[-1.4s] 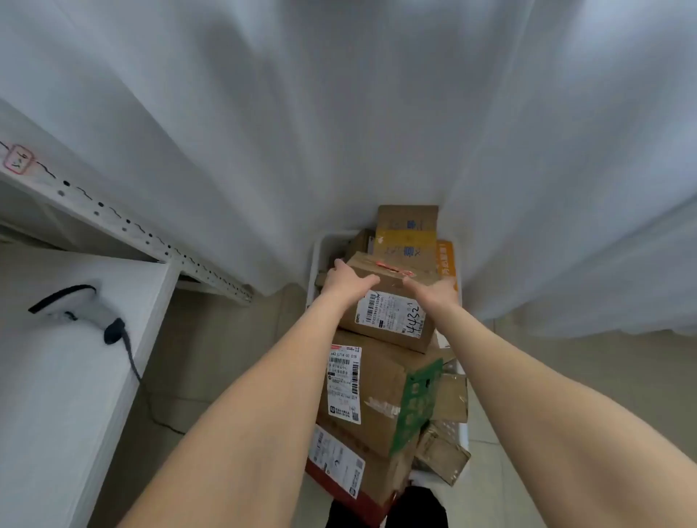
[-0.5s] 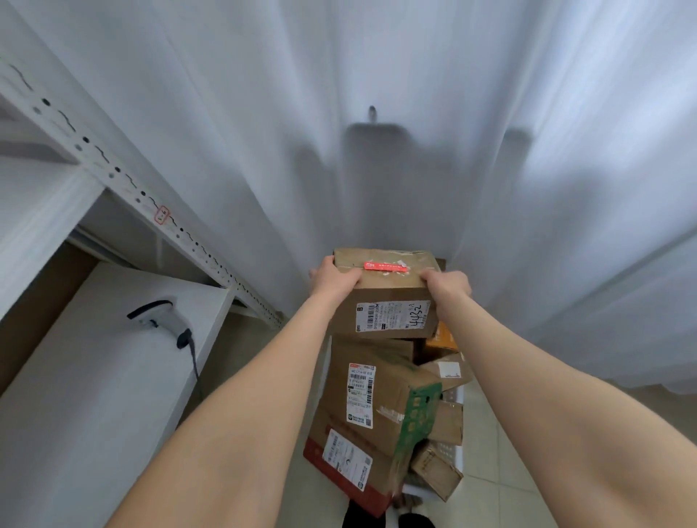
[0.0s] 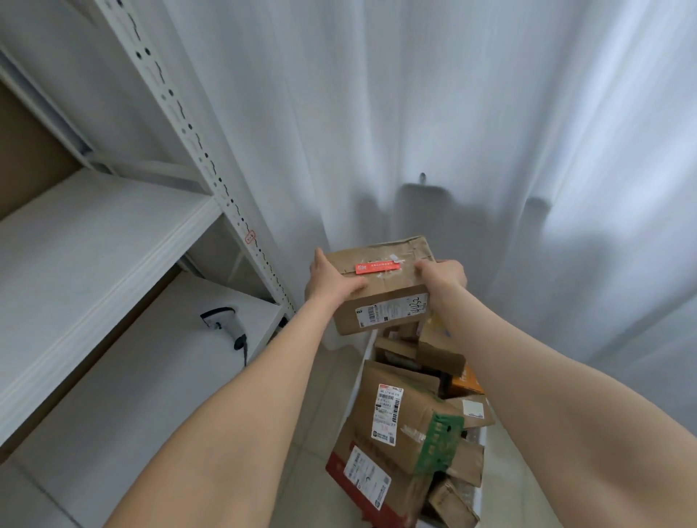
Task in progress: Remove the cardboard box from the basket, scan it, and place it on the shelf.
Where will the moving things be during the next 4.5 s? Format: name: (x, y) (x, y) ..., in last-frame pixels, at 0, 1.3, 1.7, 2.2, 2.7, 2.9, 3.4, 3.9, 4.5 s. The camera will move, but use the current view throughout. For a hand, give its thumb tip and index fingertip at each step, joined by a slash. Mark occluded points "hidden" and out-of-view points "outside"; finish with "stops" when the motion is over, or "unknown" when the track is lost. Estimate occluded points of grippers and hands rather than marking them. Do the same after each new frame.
small cardboard box with red sticker: (379, 285) (259, 327) (222, 355) (190, 349) (185, 341) (184, 341) (188, 346) (208, 336) (214, 372)
gray corded barcode scanner: (225, 323) (225, 323) (225, 323) (225, 323) (228, 323) (230, 322) (239, 329) (264, 317) (291, 351)
left hand: (368, 278)/(319, 251) (235, 343)/(240, 365) (208, 366)/(214, 378) (181, 359)/(181, 368) (178, 356)/(180, 356) (177, 357)/(179, 356) (174, 359)/(178, 361) (190, 348)/(190, 354) (200, 399)/(188, 398)
right hand: (417, 265)/(419, 272) (258, 321)/(275, 330) (228, 344)/(242, 351) (220, 328)/(248, 313) (226, 333)/(245, 319) (229, 335)/(242, 325) (234, 337)/(236, 341) (251, 335)/(251, 336) (268, 367)/(275, 370)

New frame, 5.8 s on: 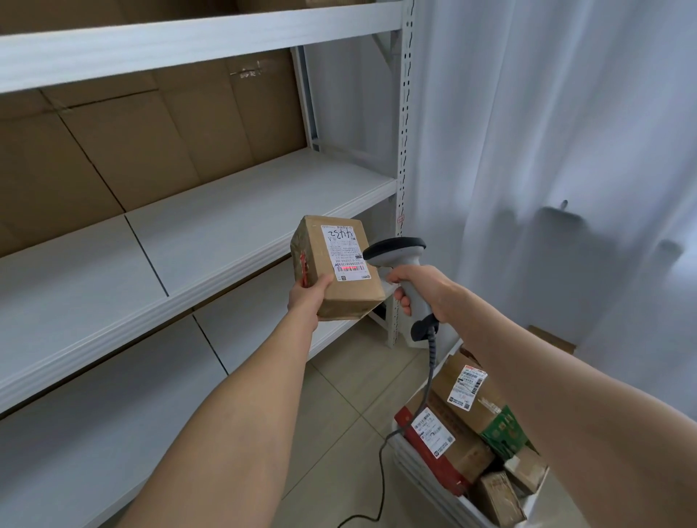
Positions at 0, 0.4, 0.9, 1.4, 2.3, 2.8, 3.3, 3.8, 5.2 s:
small cardboard box with red sticker: (337, 267) (326, 261) (307, 255) (263, 234) (157, 219) (87, 238) (38, 257) (31, 256) outside
gray corded barcode scanner: (405, 274) (398, 269) (379, 259) (342, 236) (247, 212) (185, 223) (150, 230) (160, 223) (27, 251)
left hand: (331, 275)/(313, 279) (323, 269)/(305, 274) (306, 264)/(290, 267) (267, 241)/(258, 251) (142, 227)/(145, 251) (69, 243)/(73, 268) (14, 243)/(14, 255) (82, 274)/(97, 237) outside
right hand: (386, 279)/(389, 285) (377, 274)/(381, 279) (357, 264)/(363, 270) (318, 240)/(323, 247) (218, 202)/(232, 212) (151, 215)/(169, 223) (111, 220)/(130, 228) (119, 212)/(142, 222) outside/(2, 251)

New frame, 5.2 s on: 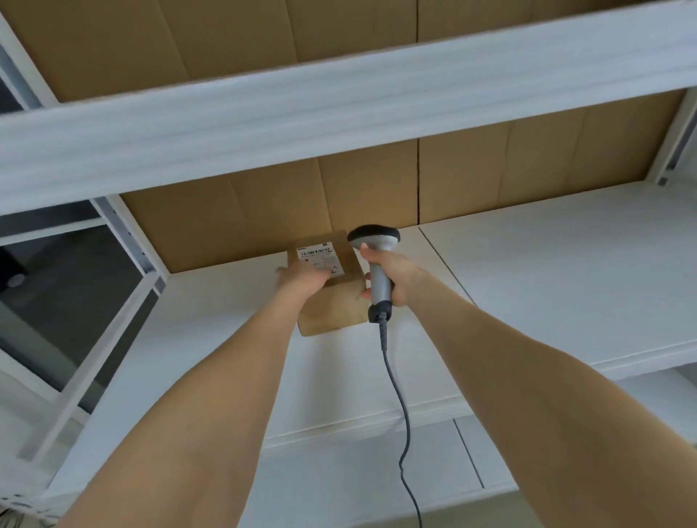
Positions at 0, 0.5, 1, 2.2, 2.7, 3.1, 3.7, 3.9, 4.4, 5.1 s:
small cardboard box with red sticker: (330, 285) (267, 264) (265, 263) (266, 279) hidden hidden hidden hidden hidden hidden
gray corded barcode scanner: (378, 265) (317, 250) (319, 251) (641, 376) outside hidden outside outside outside outside
left hand: (325, 268)/(306, 263) (265, 254)/(264, 250) (263, 254)/(257, 249) (532, 299)/(517, 271) outside outside outside outside outside outside
right hand: (355, 251)/(366, 262) (298, 236)/(307, 252) (300, 236)/(310, 251) (614, 340)/(611, 354) outside unknown

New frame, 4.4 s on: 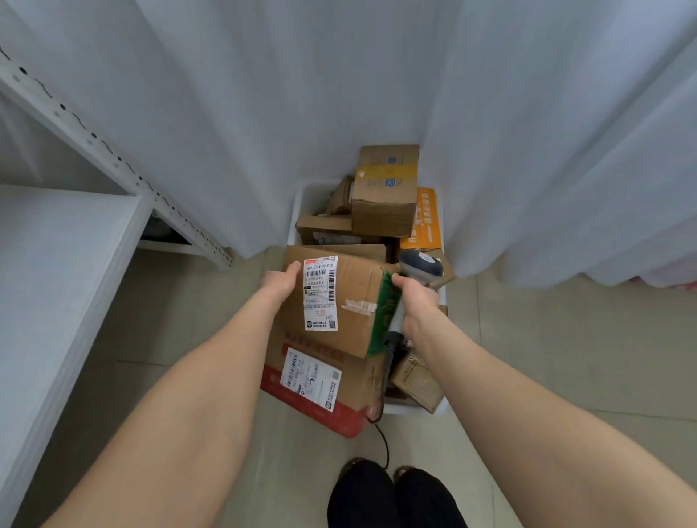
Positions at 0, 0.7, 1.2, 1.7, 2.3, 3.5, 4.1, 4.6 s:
gray corded barcode scanner: (411, 287) (429, 267) (436, 255) (328, 204) hidden hidden hidden hidden
cardboard box with green ends: (339, 302) (333, 273) (295, 261) (11, 245) hidden hidden hidden hidden
left hand: (298, 261)/(281, 278) (275, 230)/(265, 245) (209, 195)/(201, 212) outside unknown
right hand: (388, 275)/(402, 287) (405, 248)/(422, 262) (402, 229)/(427, 249) (250, 153)/(329, 189) unknown

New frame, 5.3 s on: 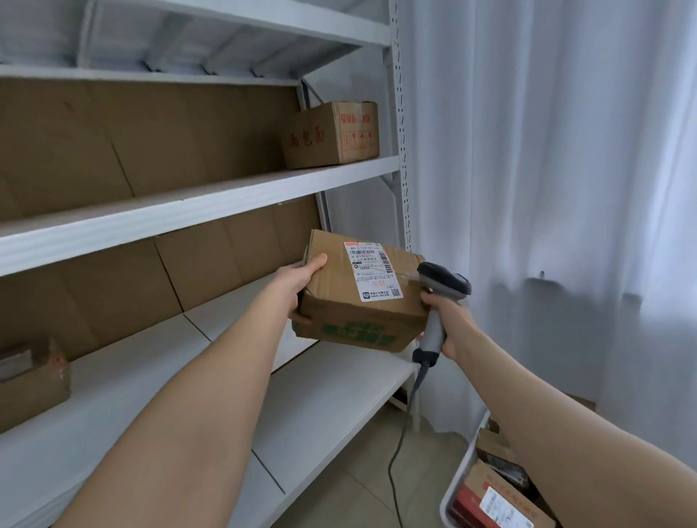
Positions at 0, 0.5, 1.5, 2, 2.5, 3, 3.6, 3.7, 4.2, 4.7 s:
gray corded barcode scanner: (439, 305) (428, 246) (365, 139) (340, 137) (359, 159) (363, 168) (397, 222) (413, 241) (513, 348) (644, 461)
cardboard box with green ends: (362, 292) (350, 215) (304, 123) (294, 131) (305, 133) (305, 136) (298, 140) stops
left hand: (329, 254)/(312, 273) (318, 179)/(296, 188) (270, 93)/(258, 100) (308, 122)/(273, 100) (309, 146)/(317, 117) (316, 164)/(314, 151) (365, 211)/(366, 198) (382, 232)/(380, 222) (462, 325)/(461, 314) (563, 427)/(558, 407)
right hand: (417, 298)/(426, 300) (404, 241)/(417, 244) (350, 134)/(359, 134) (324, 132)/(333, 136) (344, 151)/(350, 157) (349, 161)/(355, 167) (386, 216)/(387, 216) (402, 234)/(402, 234) (500, 334)/(501, 338) (632, 433)/(622, 445)

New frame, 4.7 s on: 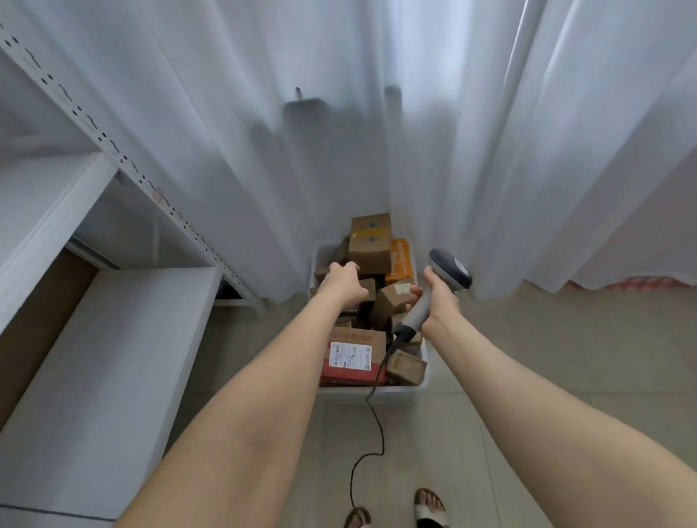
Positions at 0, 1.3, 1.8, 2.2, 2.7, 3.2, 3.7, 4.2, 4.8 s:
gray corded barcode scanner: (435, 290) (435, 301) (427, 294) (424, 275) (436, 240) (447, 229) (470, 204) (468, 215) (451, 223)
long cardboard box with blue-marked label: (392, 300) (392, 300) (395, 300) (380, 284) (364, 260) (350, 217) (357, 176) (332, 200) (320, 201)
left hand: (364, 291)/(355, 267) (412, 305)/(396, 271) (405, 299)/(390, 280) (391, 272)/(366, 257) (344, 212)/(345, 218) (334, 116)/(314, 123) (412, 226)/(367, 210) (360, 240)/(326, 229) (342, 244)/(315, 233)
right hand: (421, 267)/(416, 282) (424, 293)/(424, 300) (416, 288)/(417, 293) (413, 270)/(414, 275) (415, 228)/(430, 240) (422, 232)/(420, 233) (445, 203)/(445, 200) (441, 223)/(442, 220) (421, 232)/(421, 233)

